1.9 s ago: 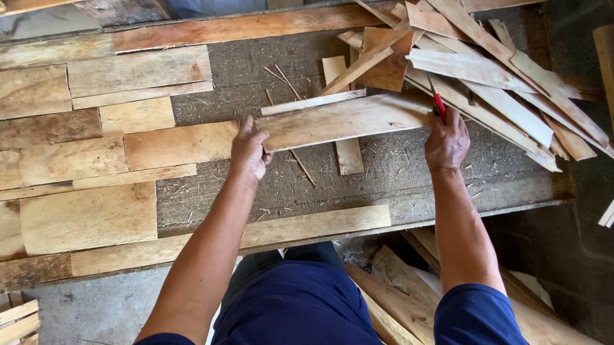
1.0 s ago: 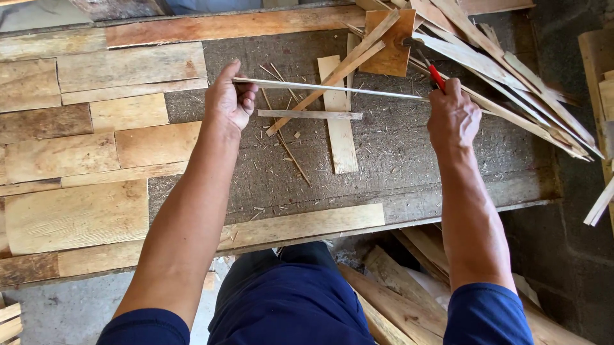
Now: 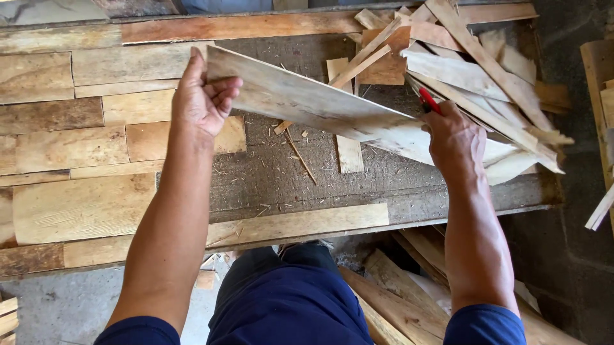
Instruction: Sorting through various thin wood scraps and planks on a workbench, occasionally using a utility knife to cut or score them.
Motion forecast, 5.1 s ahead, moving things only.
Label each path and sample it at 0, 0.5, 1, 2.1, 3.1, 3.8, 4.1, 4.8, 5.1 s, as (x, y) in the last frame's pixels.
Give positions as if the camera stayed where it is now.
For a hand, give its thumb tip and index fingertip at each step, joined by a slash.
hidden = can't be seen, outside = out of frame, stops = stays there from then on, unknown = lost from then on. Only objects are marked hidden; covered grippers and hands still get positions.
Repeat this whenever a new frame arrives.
long pale wood veneer sheet: (374, 120) (363, 135) (368, 149) (380, 121) (371, 130) (341, 194) (321, 199) (331, 181) (333, 176)
red utility knife: (427, 98) (413, 99) (406, 104) (481, 65) (424, 159) (376, 220) (371, 226) (363, 213) (363, 207)
left hand: (197, 49)/(221, 67) (163, 69)/(203, 92) (159, 103)/(190, 107) (110, 52)/(164, 15) (186, 178)/(182, 160) (187, 208)/(184, 198) (169, 205)/(167, 200) (128, 221)/(126, 211) (146, 225)/(133, 207)
right hand: (422, 125)/(422, 122) (409, 128)/(410, 121) (405, 134)/(409, 122) (477, 101)/(469, 99) (388, 160)/(389, 158) (392, 210)/(394, 206) (382, 213)/(384, 209) (372, 203)/(380, 200) (373, 196)/(381, 193)

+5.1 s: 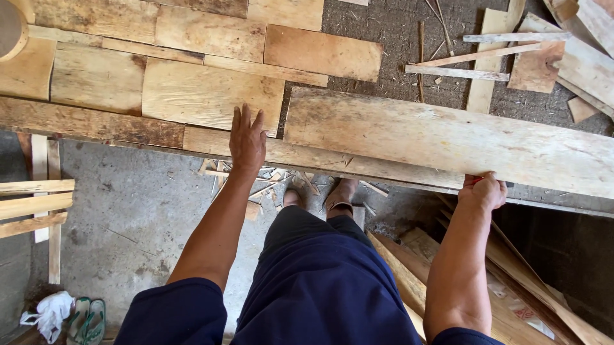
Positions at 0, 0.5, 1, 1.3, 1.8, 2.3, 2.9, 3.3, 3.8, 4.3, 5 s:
long pale wood veneer sheet: (449, 141) (448, 136) (439, 133) (439, 131) (438, 132) (433, 129) (431, 127) (433, 128) (429, 127) stops
red utility knife: (476, 179) (470, 174) (465, 174) (464, 172) (465, 172) (500, 181) (501, 177) (503, 175) (501, 174) stops
right hand: (496, 170)/(502, 170) (489, 164)/(495, 165) (484, 162)/(492, 164) (482, 163)/(490, 165) (482, 162)/(489, 164) (475, 160)/(475, 169) (474, 158)/(474, 168) (475, 158)/(476, 166) (473, 159)/(473, 168) (468, 157)/(472, 164) (468, 156)/(472, 165)

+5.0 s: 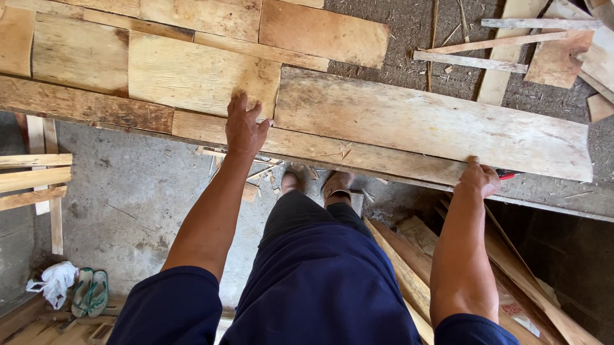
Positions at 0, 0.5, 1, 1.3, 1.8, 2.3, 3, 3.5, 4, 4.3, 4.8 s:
long pale wood veneer sheet: (432, 122) (430, 123) (427, 123) (427, 123) (427, 122) (424, 124) (421, 119) (425, 120) (424, 120) (424, 123) (413, 131)
red utility knife: (505, 174) (503, 175) (500, 177) (501, 175) (502, 175) (500, 175) (510, 187) (528, 192) (531, 194) (537, 206) (388, 136)
left hand: (271, 123)/(259, 103) (271, 125)/(258, 104) (268, 122)/(259, 103) (269, 119)/(258, 103) (276, 122)/(258, 101) (274, 123)/(257, 102) (275, 121)/(258, 101) (277, 119)/(262, 98) (276, 117)/(260, 97) (276, 118)/(261, 99) (271, 120)/(249, 94)
right hand: (475, 156)/(478, 165) (474, 158)/(474, 166) (470, 159)/(471, 168) (471, 158)/(473, 166) (468, 156)/(470, 165) (468, 158)/(473, 166) (485, 176)/(481, 177) (502, 182)/(507, 182) (501, 184)/(503, 186) (501, 187)/(505, 188) (369, 163)/(376, 148)

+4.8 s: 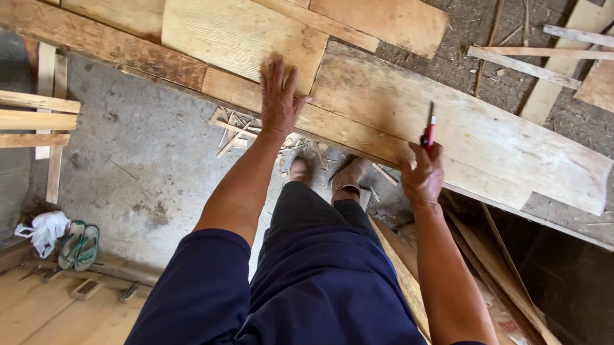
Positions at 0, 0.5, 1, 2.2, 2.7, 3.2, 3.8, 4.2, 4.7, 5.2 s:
red utility knife: (429, 132) (405, 125) (520, 195) (547, 209) (456, 105) (436, 95) (431, 94) (433, 93) (444, 105) (444, 103)
left hand: (310, 97)/(294, 65) (298, 101)/(309, 81) (299, 105)/(320, 91) (299, 105)/(318, 89) (296, 104)/(317, 88) (297, 102)/(314, 87) (345, 106)/(360, 98) (394, 114)/(400, 101) (400, 119)/(407, 105) (402, 120)/(419, 107)
right hand: (403, 157)/(413, 142) (383, 151)/(391, 135) (495, 177)/(505, 176) (529, 195)/(531, 189) (422, 126)/(438, 111) (403, 122)/(422, 101) (398, 123)/(419, 99) (411, 118)/(421, 99) (425, 137)/(443, 104) (419, 140)/(453, 102)

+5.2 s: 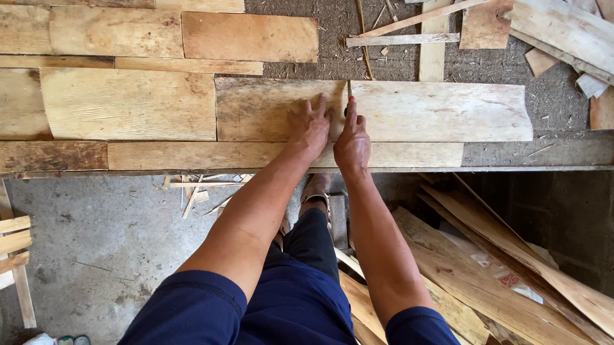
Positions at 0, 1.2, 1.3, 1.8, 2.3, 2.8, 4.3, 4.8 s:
red utility knife: (350, 100) (346, 102) (346, 101) (347, 106) (347, 114) (348, 124) (351, 156) (353, 95)
left hand: (321, 127)/(332, 110) (325, 138)/(331, 105) (324, 137)/(332, 103) (331, 138)/(331, 102) (331, 139)/(331, 101) (333, 138)/(331, 101) (332, 136)/(334, 99) (326, 120)/(330, 107)
right hand: (345, 139)/(356, 96) (351, 129)/(349, 98) (352, 132)/(350, 101) (353, 132)/(350, 103) (353, 141)/(351, 114) (351, 152)/(351, 124) (352, 182)/(356, 157) (353, 123)/(358, 94)

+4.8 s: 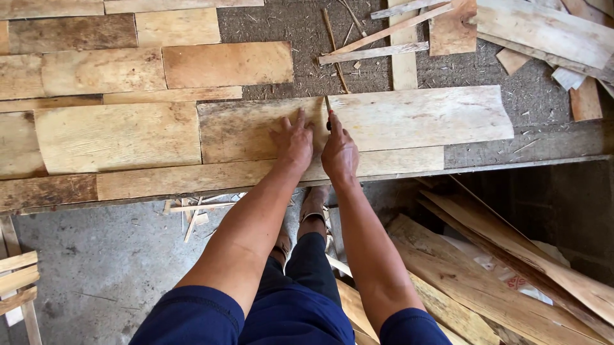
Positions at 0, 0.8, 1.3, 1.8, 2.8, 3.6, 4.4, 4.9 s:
red utility knife: (329, 113) (325, 108) (328, 121) (329, 148) (333, 123) (326, 113) (326, 111) (330, 133)
left hand: (308, 138)/(311, 126) (312, 148)/(310, 118) (313, 150)/(311, 118) (317, 153)/(312, 116) (315, 154)/(313, 118) (308, 140)/(311, 126) (313, 137)/(306, 111) (306, 147)/(314, 120)
right hand: (333, 139)/(334, 112) (334, 131)/(329, 108) (336, 140)/(331, 119) (338, 170)/(331, 145) (337, 144)/(337, 121) (332, 140)/(333, 113) (333, 130)/(328, 110) (336, 152)/(330, 130)

